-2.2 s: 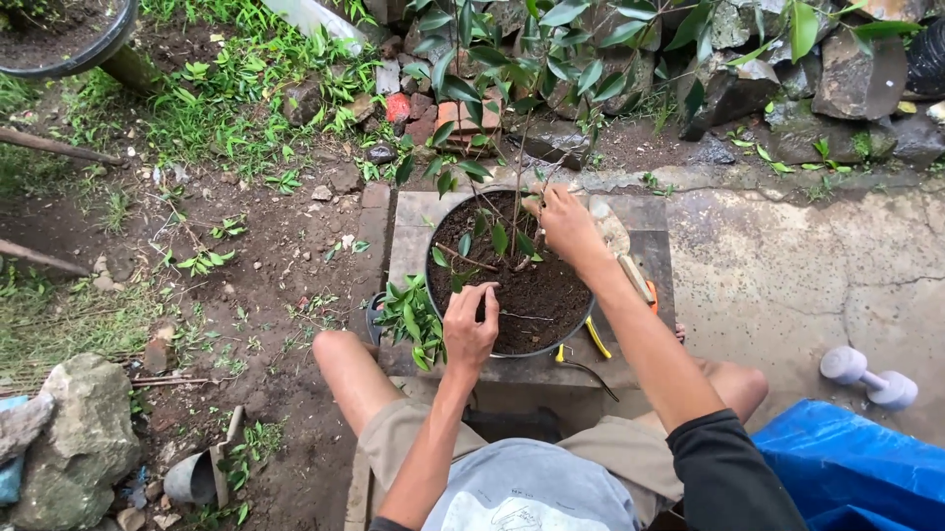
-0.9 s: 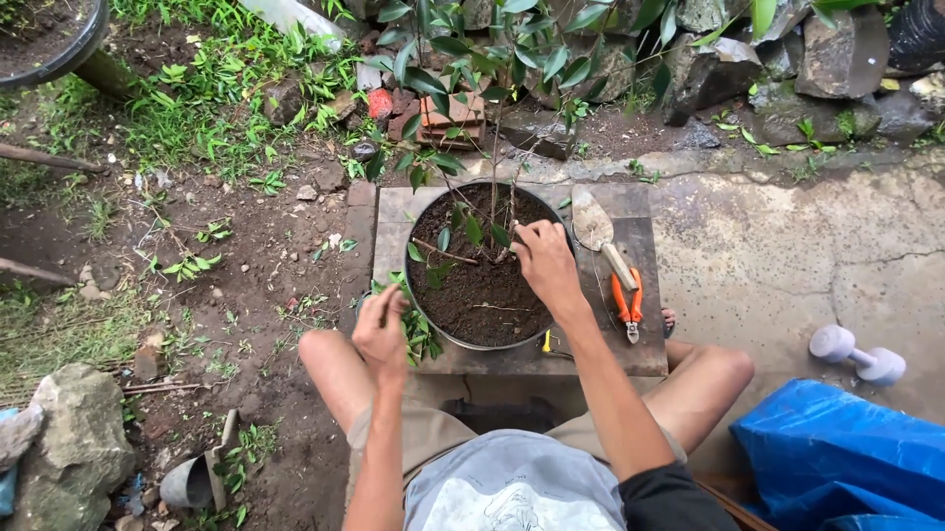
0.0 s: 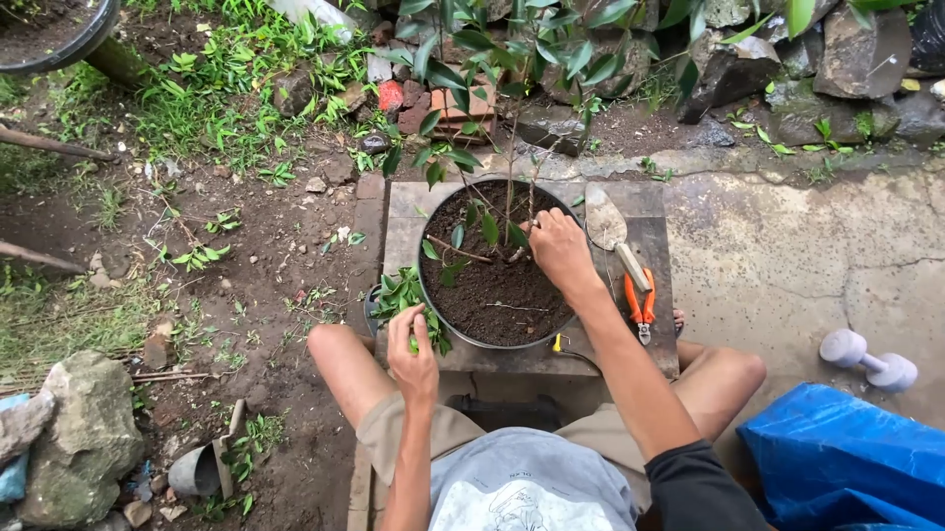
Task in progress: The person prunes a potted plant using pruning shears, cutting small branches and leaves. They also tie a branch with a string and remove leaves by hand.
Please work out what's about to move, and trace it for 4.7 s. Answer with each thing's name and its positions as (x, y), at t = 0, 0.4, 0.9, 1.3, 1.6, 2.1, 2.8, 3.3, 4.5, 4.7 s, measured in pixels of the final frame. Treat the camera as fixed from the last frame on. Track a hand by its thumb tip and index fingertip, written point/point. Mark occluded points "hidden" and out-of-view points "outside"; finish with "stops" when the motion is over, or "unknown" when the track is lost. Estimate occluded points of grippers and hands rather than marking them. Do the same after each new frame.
thin silver wire piece: (517, 307) (517, 307) (517, 307) (517, 307) (517, 307) (495, 299) (498, 293) (509, 283) stops
left hand: (418, 317)/(423, 305) (459, 326)/(469, 313) (507, 312)/(501, 288) (421, 296)/(415, 285) (393, 298)/(387, 290) (446, 243)/(441, 240) (392, 271)/(388, 263) (460, 296)/(455, 285) (505, 297)/(501, 301) (503, 294)/(500, 299)
right hand: (529, 230)/(540, 238) (565, 251)/(564, 244) (505, 298)/(500, 291) (514, 292)/(506, 277) (508, 300)/(510, 293) (510, 302)/(512, 301) (513, 297)/(515, 291) (527, 289)/(523, 284) (537, 279)/(539, 279) (540, 280)/(541, 281)

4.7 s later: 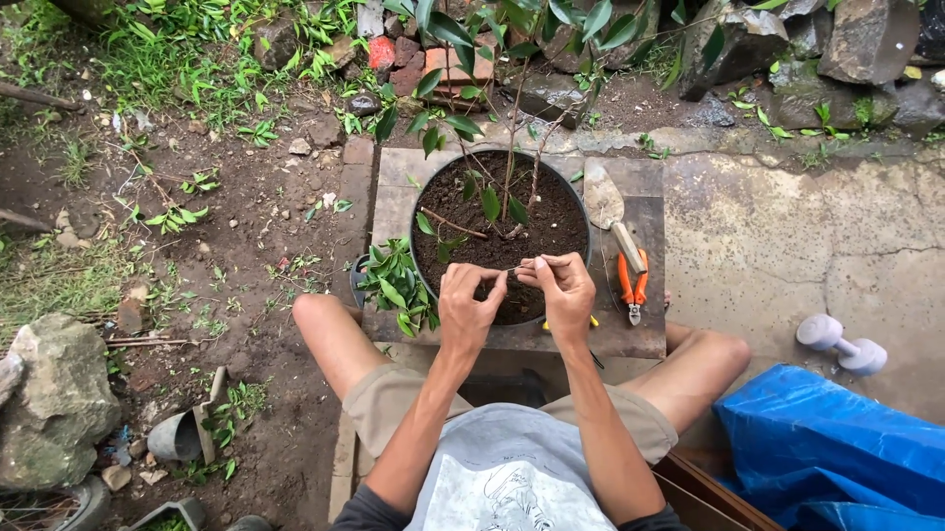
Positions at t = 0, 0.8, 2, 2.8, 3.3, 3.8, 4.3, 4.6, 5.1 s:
right hand: (541, 261)/(542, 261) (542, 265)/(546, 267) (541, 262)/(542, 255) (551, 252)/(540, 254) (550, 254)/(546, 252) (620, 257)/(626, 255) (601, 278)/(606, 278) (590, 237)/(591, 239) (588, 245)/(589, 240)

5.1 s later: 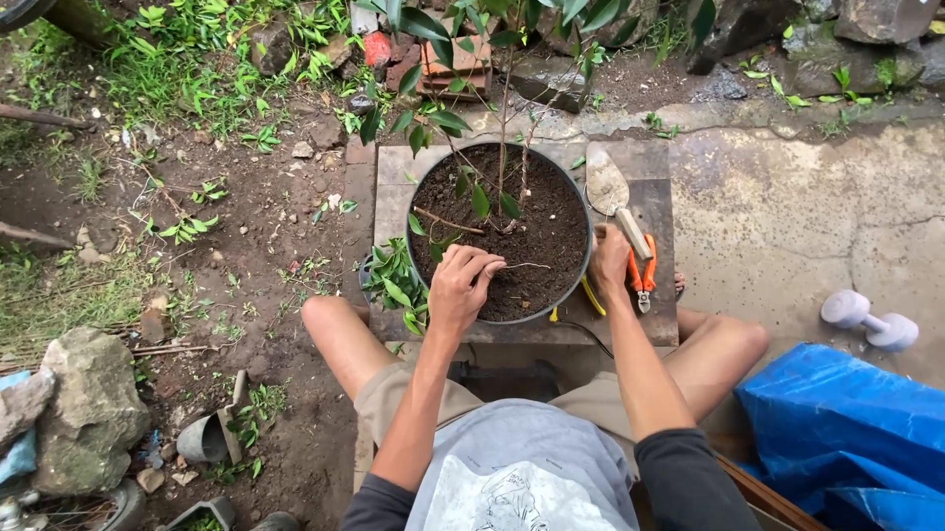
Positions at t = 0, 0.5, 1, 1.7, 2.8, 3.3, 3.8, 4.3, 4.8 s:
yellow-handled pruning shears: (583, 298) (562, 311) (587, 306) (591, 313) (595, 303) (592, 290) (586, 298) stops
thin silver wire piece: (605, 253) (605, 253) (605, 253) (605, 253) (605, 253) (605, 253) (606, 254) (608, 256) (614, 274)
left hand: (500, 262)/(502, 262) (500, 262)/(501, 263) (499, 262)/(500, 264) (542, 331)/(541, 328) (541, 313)/(541, 291) (548, 304)/(540, 293) (540, 283)/(534, 270) (536, 289)/(542, 270) (562, 364)/(576, 379)
right hand: (590, 234)/(591, 229) (561, 294)/(588, 269) (606, 292)/(583, 288) (619, 307)/(584, 310) (579, 316)/(610, 301) (571, 302)/(604, 282) (579, 239)/(582, 243) (587, 256)/(587, 251) (610, 298)/(607, 293)

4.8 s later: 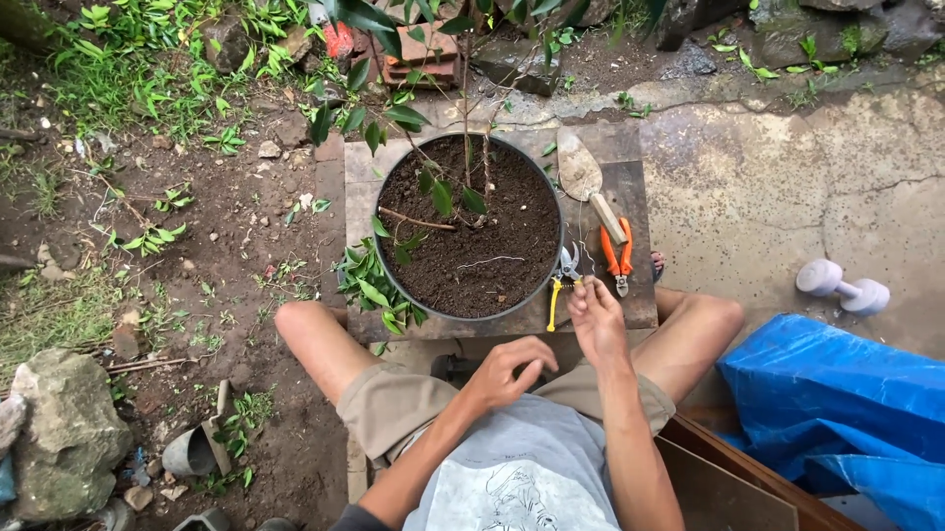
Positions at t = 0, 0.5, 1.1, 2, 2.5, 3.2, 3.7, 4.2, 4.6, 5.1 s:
thin silver wire piece: (586, 263) (488, 303) (457, 266) (455, 255) (453, 253) (459, 252) (450, 253) (457, 261) (463, 259) (465, 262)
left hand: (541, 356)/(557, 369) (467, 290)/(474, 274) (455, 254)/(454, 254) (454, 252)/(453, 257) (451, 252)/(444, 251) (455, 253)/(449, 250) (454, 255)/(453, 250) (455, 258)/(452, 255) stops
right hand: (588, 284)/(585, 279) (505, 297)/(498, 300) (466, 267)/(470, 272) (472, 255)/(465, 250) (472, 256)/(468, 251) (477, 252)/(470, 249) (469, 255)/(454, 248) (469, 264)/(461, 257) stops

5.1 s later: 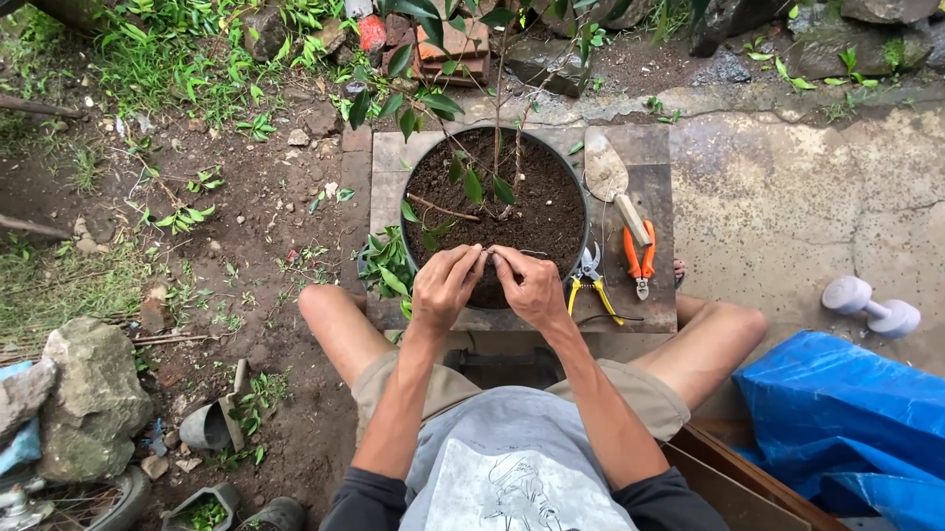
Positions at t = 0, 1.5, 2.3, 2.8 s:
right hand: (493, 256)/(487, 249) (496, 262)/(484, 260) (500, 263)/(487, 261) (501, 260)/(491, 268)

